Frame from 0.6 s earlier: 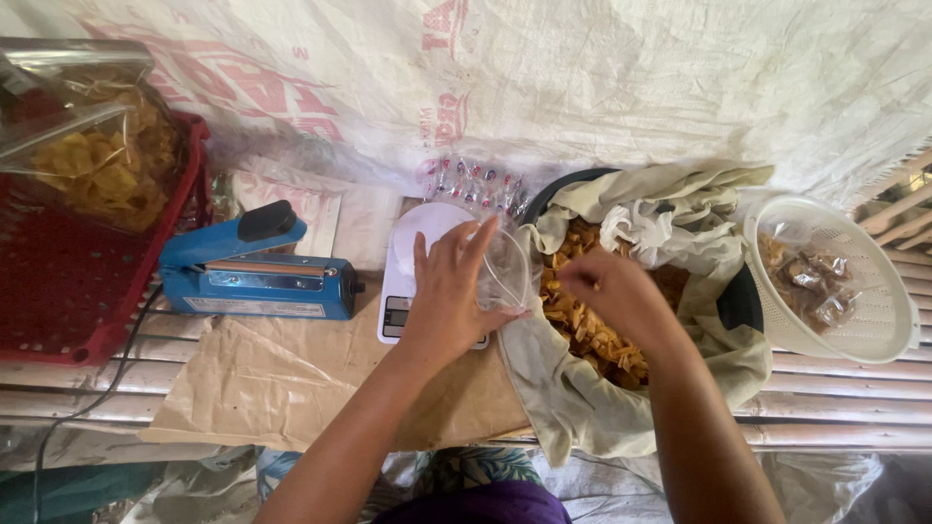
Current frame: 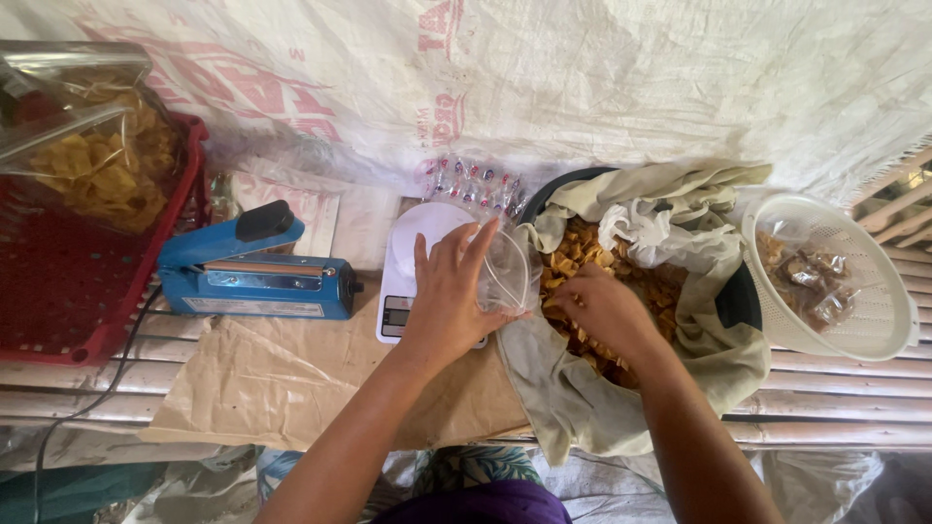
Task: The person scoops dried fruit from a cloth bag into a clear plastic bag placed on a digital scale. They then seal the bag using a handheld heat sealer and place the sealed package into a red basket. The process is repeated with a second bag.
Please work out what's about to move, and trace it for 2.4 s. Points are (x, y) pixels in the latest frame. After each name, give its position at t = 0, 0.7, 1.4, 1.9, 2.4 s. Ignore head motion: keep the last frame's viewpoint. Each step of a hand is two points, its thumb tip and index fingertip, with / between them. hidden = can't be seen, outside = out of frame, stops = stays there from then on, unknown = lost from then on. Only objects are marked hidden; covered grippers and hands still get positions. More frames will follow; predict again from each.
yellow dried fruit piece: hidden (547, 291) (513, 268) hidden hidden
right hand: (560, 303)/(558, 298) (548, 296)/(538, 281) (564, 253)/(552, 244) (566, 259)/(566, 255) (569, 257)/(574, 253)

